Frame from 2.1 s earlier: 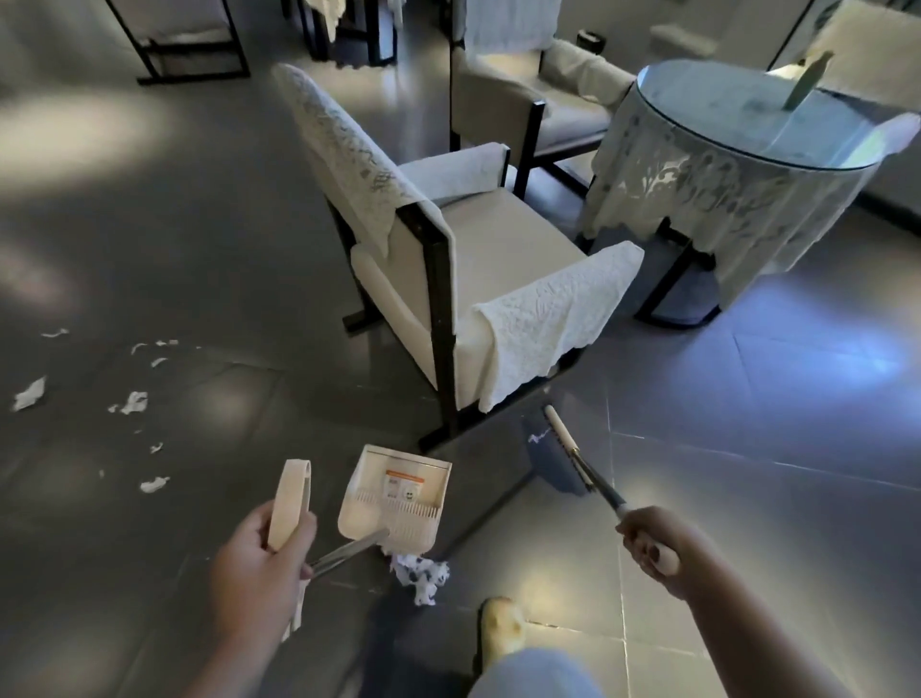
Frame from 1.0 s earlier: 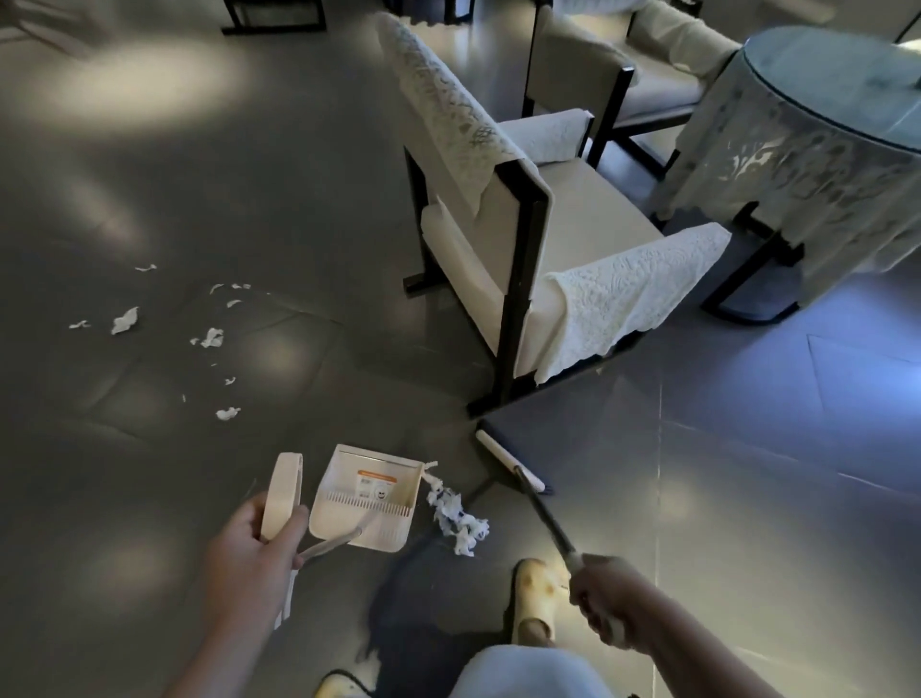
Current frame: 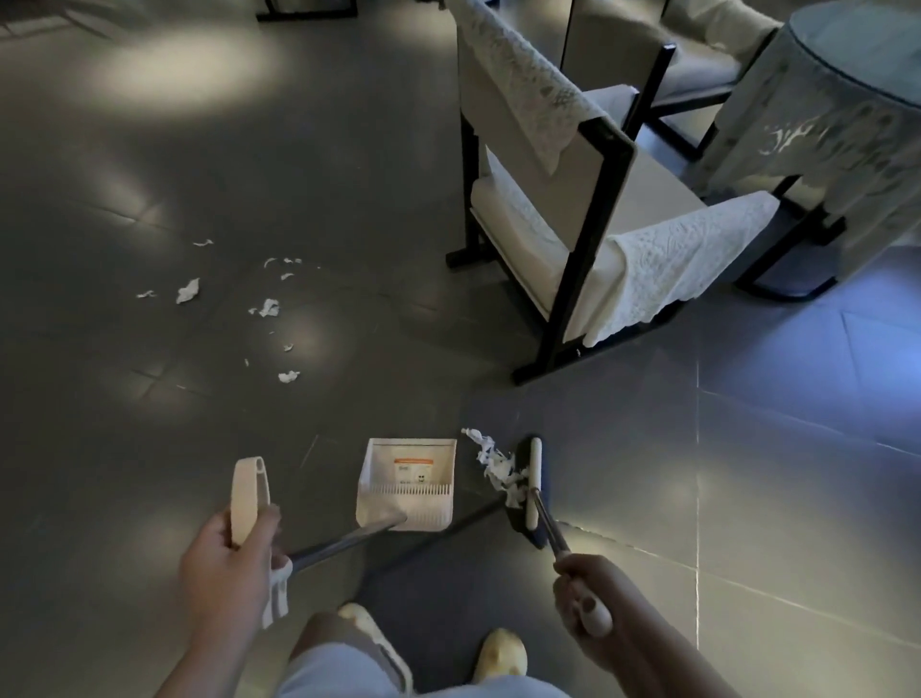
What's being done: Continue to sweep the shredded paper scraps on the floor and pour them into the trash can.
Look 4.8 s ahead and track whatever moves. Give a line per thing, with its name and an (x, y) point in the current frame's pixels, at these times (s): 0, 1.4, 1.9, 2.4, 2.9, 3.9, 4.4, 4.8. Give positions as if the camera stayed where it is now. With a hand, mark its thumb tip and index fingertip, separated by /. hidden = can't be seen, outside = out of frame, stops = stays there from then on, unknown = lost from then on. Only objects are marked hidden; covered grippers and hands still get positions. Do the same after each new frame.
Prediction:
beige long-handled dustpan: (406, 491) outside outside outside outside outside outside outside
broom with metal shaft: (544, 515) (147, 274) (44, 234) outside outside outside outside outside
pile of white paper scraps: (499, 468) (237, 337) (154, 295) (43, 256) (4, 249) outside outside outside
left hand: (274, 507)/(275, 519) outside outside outside outside outside outside outside
right hand: (555, 575)/(569, 575) (159, 289)/(155, 281) (49, 253)/(41, 242) outside outside outside outside outside

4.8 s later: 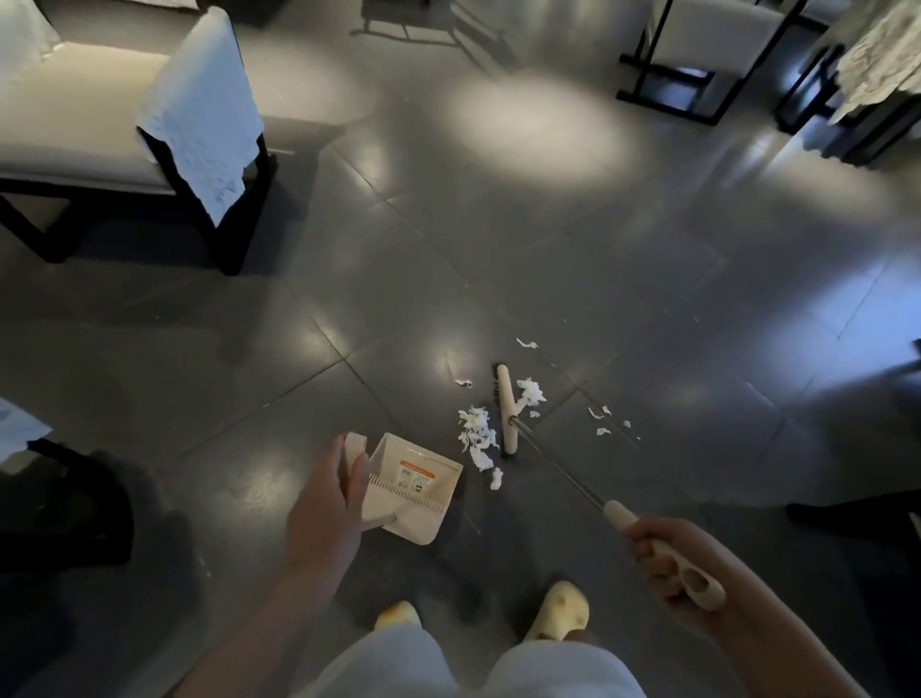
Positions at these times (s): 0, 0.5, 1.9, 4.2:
beige long-handled dustpan: (409, 492) (422, 497) (585, 392) (579, 245)
broom with metal shaft: (558, 463) (549, 458) (704, 381) (735, 281)
pile of white paper scraps: (478, 433) (517, 422) (636, 389) (577, 366)
left hand: (360, 456)/(358, 450) (390, 460)/(379, 447) (514, 368)/(514, 386) (545, 183)/(545, 187)
right hand: (622, 536)/(628, 539) (615, 475)/(638, 481) (756, 399)/(760, 401) (771, 318)/(784, 339)

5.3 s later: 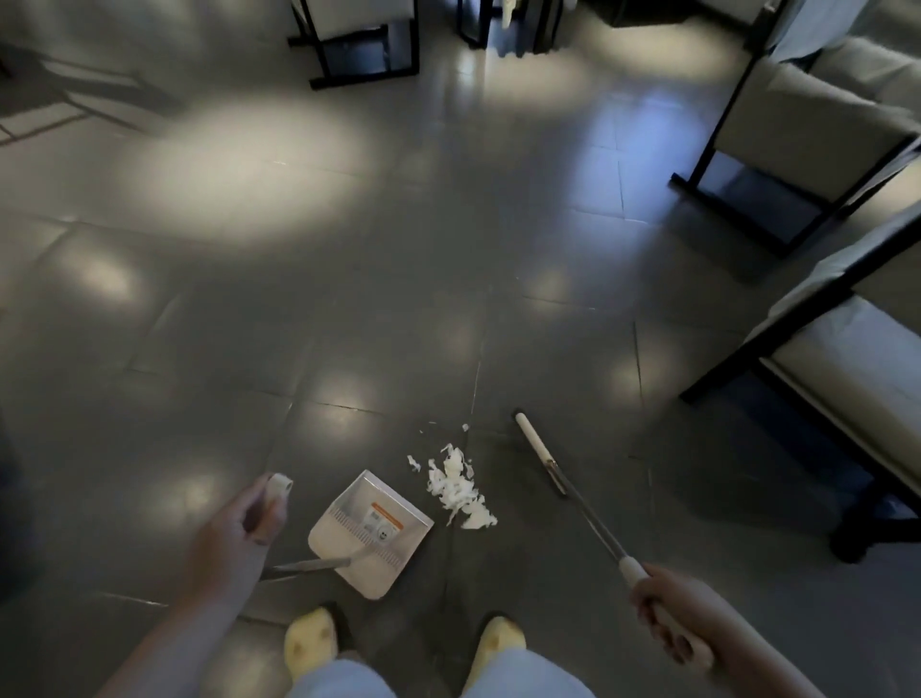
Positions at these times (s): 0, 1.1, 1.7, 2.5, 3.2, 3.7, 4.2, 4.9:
beige long-handled dustpan: (368, 537) (245, 493) (235, 496) (224, 518) (187, 508) (271, 380) (369, 258) (428, 86)
broom with metal shaft: (586, 511) (343, 483) (336, 501) (307, 547) (281, 500) (432, 405) (543, 295) (550, 166)
pile of white paper scraps: (459, 488) (391, 471) (309, 498) (304, 518) (288, 514) (327, 405) (379, 307) (427, 166)
left hand: (290, 487)/(278, 489) (231, 409)/(240, 402) (224, 418)/(231, 403) (212, 431)/(221, 411) (191, 424)/(189, 440) (225, 332)/(228, 345) (303, 202)/(307, 236) (390, 58)/(389, 86)
right hand: (641, 619)/(625, 613) (340, 566)/(341, 552) (372, 636)/(381, 566) (351, 672)/(352, 613) (302, 618)/(307, 572) (435, 503)/(426, 498) (576, 344)/(570, 344) (557, 204)/(558, 190)

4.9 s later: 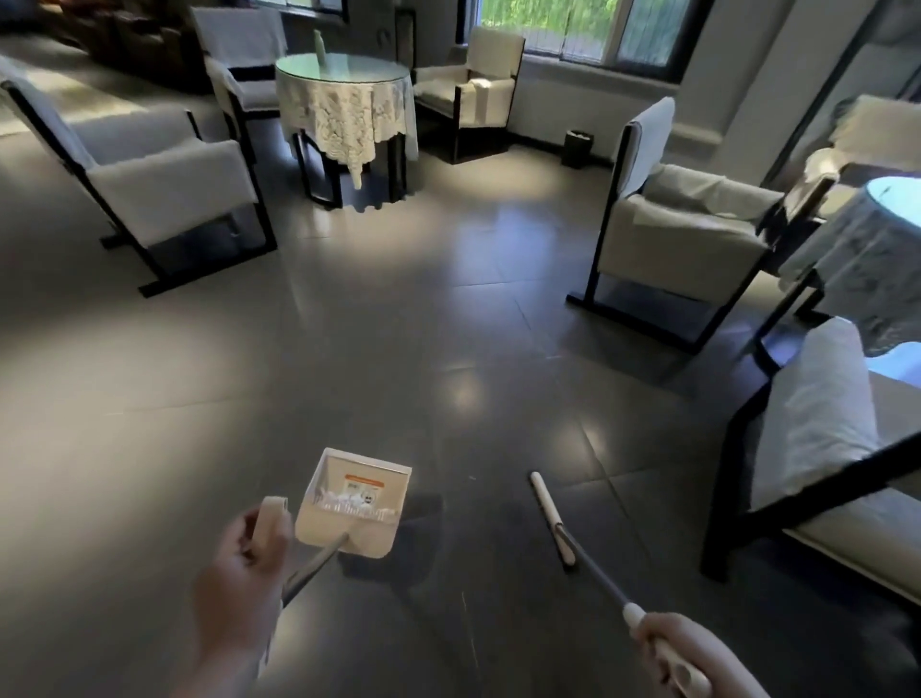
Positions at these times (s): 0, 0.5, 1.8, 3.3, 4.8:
beige long-handled dustpan: (353, 508) (433, 424) (413, 377) (532, 333) (460, 268)
broom with metal shaft: (587, 561) (616, 415) (477, 388) (620, 355) (510, 240)
pile of white paper scraps: (354, 504) (434, 422) (413, 376) (534, 333) (459, 265)
left hand: (275, 518)/(278, 522) (375, 399)/(365, 409) (415, 334)/(414, 337) (513, 284)/(507, 298) (414, 243)/(416, 259)
right hand: (634, 646)/(647, 659) (640, 457)/(641, 453) (485, 426)/(494, 421) (632, 385)/(626, 384) (535, 261)/(540, 254)

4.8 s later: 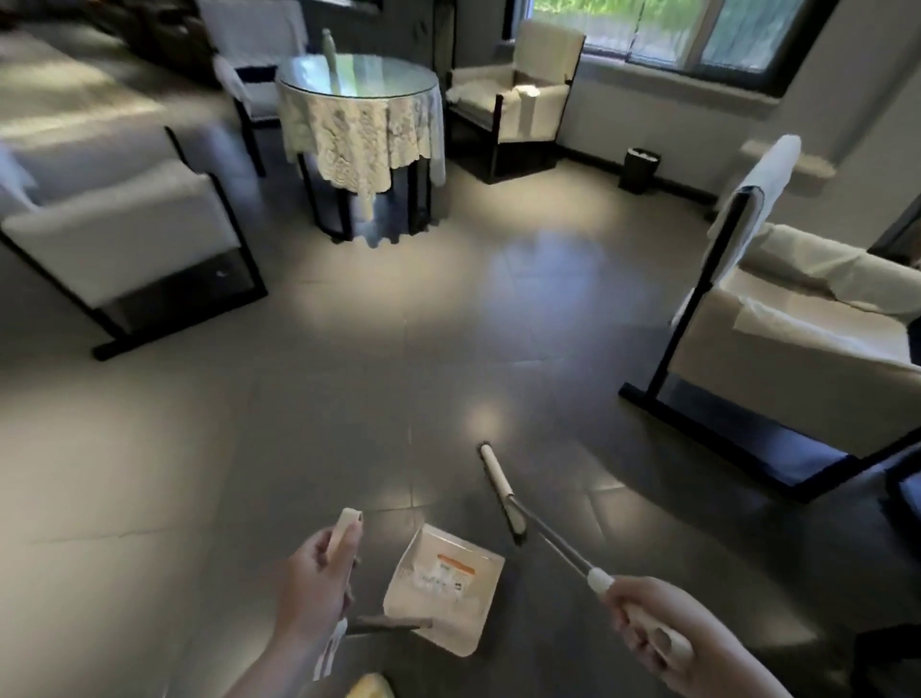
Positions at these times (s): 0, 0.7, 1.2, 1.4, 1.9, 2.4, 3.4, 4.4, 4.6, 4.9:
beige long-handled dustpan: (442, 591) (221, 415) (256, 283) (266, 250) (260, 183) (282, 153) (271, 141) (286, 133) (293, 134) (303, 139)
broom with metal shaft: (553, 535) (367, 364) (344, 252) (330, 225) (326, 183) (339, 141) (279, 123) (287, 132) (306, 129) (319, 124)
pile of white paper scraps: (440, 581) (217, 410) (254, 279) (265, 246) (259, 180) (279, 152) (270, 140) (283, 132) (289, 133) (300, 138)
left hand: (354, 521)/(352, 564) (176, 407)/(182, 428) (199, 273)/(214, 294) (202, 238)/(217, 259) (226, 169)/(235, 182) (252, 142)/(262, 153) (252, 141)/(260, 144) (271, 136)/(279, 137) (277, 137)/(286, 140) (290, 141)/(296, 142)
right hand: (604, 610)/(620, 626) (412, 392)/(416, 392) (384, 265)/(380, 264) (365, 239)/(362, 238) (359, 194)/(353, 194) (368, 147)/(364, 146) (300, 127)/(296, 127) (317, 124)/(306, 127) (333, 117)/(324, 123) (351, 111)/(343, 120)

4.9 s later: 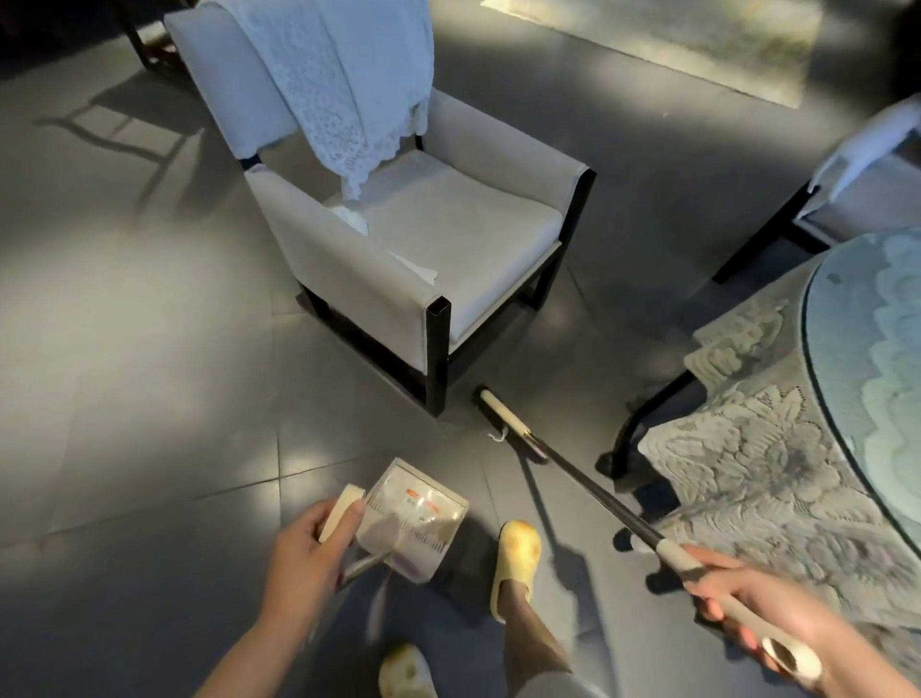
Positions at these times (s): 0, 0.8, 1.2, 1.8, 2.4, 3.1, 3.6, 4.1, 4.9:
beige long-handled dustpan: (410, 522) (436, 587) (457, 580) (450, 585) (471, 598) (67, 501) outside outside outside
broom with metal shaft: (596, 491) (634, 602) (586, 601) (566, 580) (527, 531) (116, 411) (64, 263) (1, 122) (34, 18)
pile of white paper scraps: (416, 508) (442, 579) (458, 572) (451, 578) (476, 583) (70, 491) outside outside (15, 14)
left hand: (360, 501)/(366, 516) (417, 504)/(409, 538) (419, 499)/(412, 518) (435, 514)/(430, 529) (346, 547)/(359, 567) outside outside outside outside
right hand: (691, 612)/(663, 564) outside/(720, 696) outside/(624, 682) (650, 672)/(618, 639) (610, 651)/(590, 615) (200, 486)/(181, 442) (108, 312)/(115, 295) (50, 165)/(49, 155) (43, 53)/(52, 39)

